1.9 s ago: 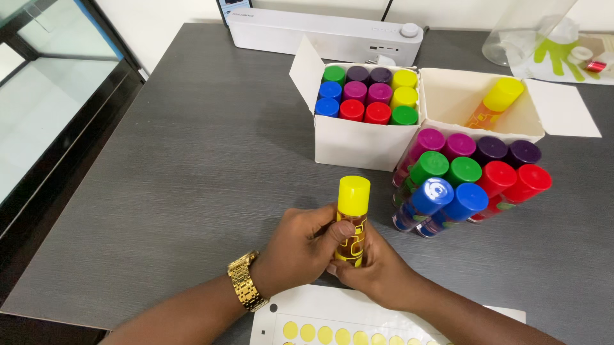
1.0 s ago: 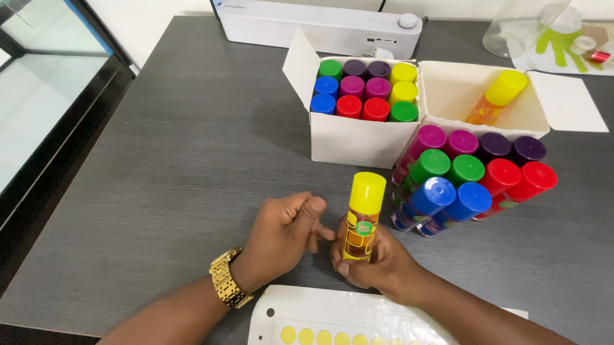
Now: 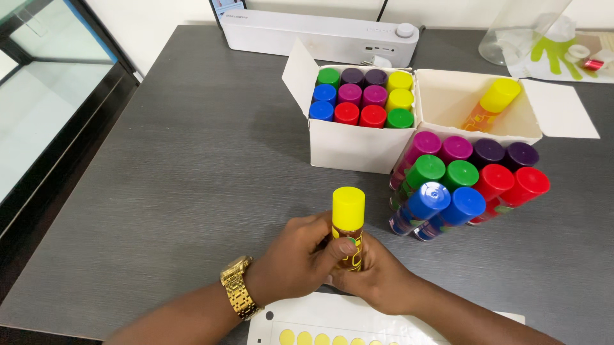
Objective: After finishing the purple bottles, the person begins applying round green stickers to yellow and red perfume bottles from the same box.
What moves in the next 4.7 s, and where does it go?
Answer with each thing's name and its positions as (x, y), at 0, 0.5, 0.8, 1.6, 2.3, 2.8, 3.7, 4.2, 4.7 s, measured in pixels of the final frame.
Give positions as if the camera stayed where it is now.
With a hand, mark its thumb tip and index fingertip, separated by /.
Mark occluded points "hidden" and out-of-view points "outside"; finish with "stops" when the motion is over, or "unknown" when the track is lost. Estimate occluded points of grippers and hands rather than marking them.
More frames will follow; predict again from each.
left hand: (351, 242)/(349, 240) (344, 235)/(347, 235) (332, 220)/(330, 238) (359, 235)/(347, 223) (339, 229)/(335, 229) (312, 196)/(315, 214) (363, 243)/(361, 225) (336, 213)/(345, 199) (325, 200)/(318, 201)
right hand: (322, 272)/(321, 257) (325, 275)/(325, 253) (325, 273)/(333, 261) (326, 265)/(325, 243) (320, 265)/(324, 255) (327, 272)/(337, 259) (323, 259)/(325, 245) (325, 264)/(340, 250) (324, 267)/(339, 258)

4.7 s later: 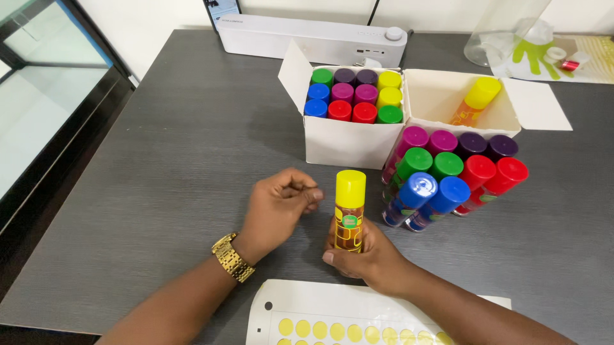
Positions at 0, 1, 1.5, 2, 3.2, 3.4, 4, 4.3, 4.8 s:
left hand: (322, 193)/(315, 194) (322, 194)/(327, 189) (362, 238)/(343, 232) (346, 229)/(328, 233) (356, 216)/(350, 229) (351, 215)/(339, 233) (344, 216)/(343, 228) (321, 189)/(325, 203) (352, 217)/(363, 198)
right hand: (322, 256)/(337, 247) (324, 256)/(336, 245) (333, 255)/(326, 235) (323, 254)/(325, 241) (326, 255)/(331, 246) (327, 260)/(330, 247) (327, 263)/(337, 252) (330, 254)/(338, 238) (329, 253)/(333, 242)

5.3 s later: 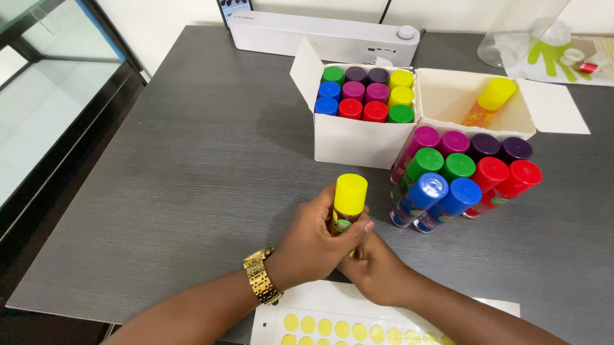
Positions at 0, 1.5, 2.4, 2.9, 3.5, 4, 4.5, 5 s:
yellow-capped perfume bottle: (348, 218) (349, 216) (356, 215) (358, 214) (350, 215) (358, 219) (361, 218) (359, 222)
left hand: (370, 223)/(362, 208) (354, 212)/(366, 213) (340, 206)/(351, 226) (326, 190)/(314, 216) (362, 226)/(357, 219) (318, 186)/(310, 220) (345, 225)/(354, 201) (330, 199)/(340, 209)
right hand: (325, 251)/(318, 222) (333, 257)/(330, 235) (338, 262)/(338, 241) (335, 258)/(340, 243) (323, 247)/(320, 235) (335, 260)/(340, 247) (368, 220)/(339, 233) (336, 262)/(340, 246)

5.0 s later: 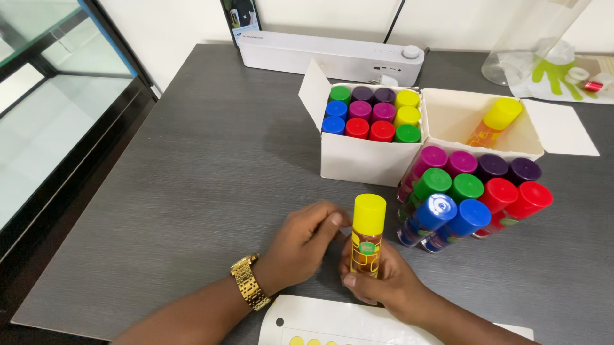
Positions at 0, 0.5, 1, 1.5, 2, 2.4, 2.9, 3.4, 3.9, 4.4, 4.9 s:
left hand: (338, 216)/(348, 226) (347, 228)/(348, 229) (344, 225)/(345, 228) (344, 224)/(345, 231) (344, 222)/(328, 241) (339, 225)/(355, 199) (326, 231)/(355, 200) (339, 214)/(335, 227) (337, 217)/(346, 218) (362, 247)/(358, 247) (360, 241)/(349, 254)
right hand: (344, 280)/(347, 263) (339, 281)/(348, 268) (344, 282)/(349, 269) (343, 278)/(348, 268) (341, 282)/(348, 266) (341, 283)/(349, 269) (341, 283)/(347, 268) (341, 281)/(349, 266) (340, 275)/(348, 260) (342, 267)/(352, 256) (338, 271)/(346, 257)

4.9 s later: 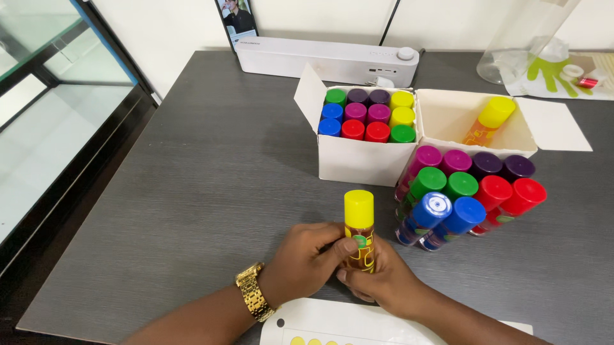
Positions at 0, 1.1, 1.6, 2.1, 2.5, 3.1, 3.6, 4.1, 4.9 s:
yellow-capped perfume bottle: (359, 233) (362, 226) (383, 254) (473, 259) (404, 274) (395, 280) (405, 277) (405, 283) (402, 283)
left hand: (356, 241)/(346, 254) (342, 226)/(330, 245) outside/(349, 328) outside/(351, 323) (362, 293)/(342, 297) (409, 303)/(394, 285) (404, 284)/(382, 283) (402, 303)/(411, 287) (410, 316)/(407, 287)
right hand: (336, 272)/(344, 258) (341, 269)/(348, 253) (358, 287)/(356, 283) (433, 294)/(440, 293) (377, 315)/(376, 311) (369, 315)/(369, 271) (373, 311)/(381, 293) (374, 313)/(379, 297) (375, 311)/(377, 267)

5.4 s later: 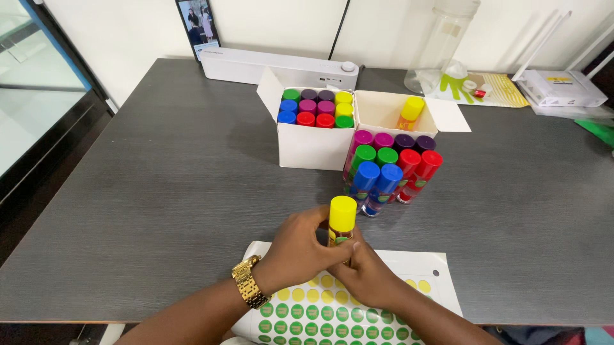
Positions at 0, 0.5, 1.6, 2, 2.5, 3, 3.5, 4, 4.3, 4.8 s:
yellow-capped perfume bottle: (341, 231) (347, 227) (351, 222) (399, 211) (427, 206) (410, 207) (406, 201) (406, 198) stops
left hand: (353, 243)/(345, 232) (343, 234)/(351, 226) (322, 210)/(332, 207) (338, 278)/(330, 276) (339, 265)/(335, 271) (337, 262)/(339, 261) (341, 259)/(343, 259) unknown
right hand: (322, 257)/(323, 225) (329, 257)/(331, 234) (334, 251)/(334, 236) (389, 220)/(370, 215) (411, 220)/(416, 205) (391, 221)/(404, 207) (394, 225)/(407, 207) (393, 223)/(409, 205) stops

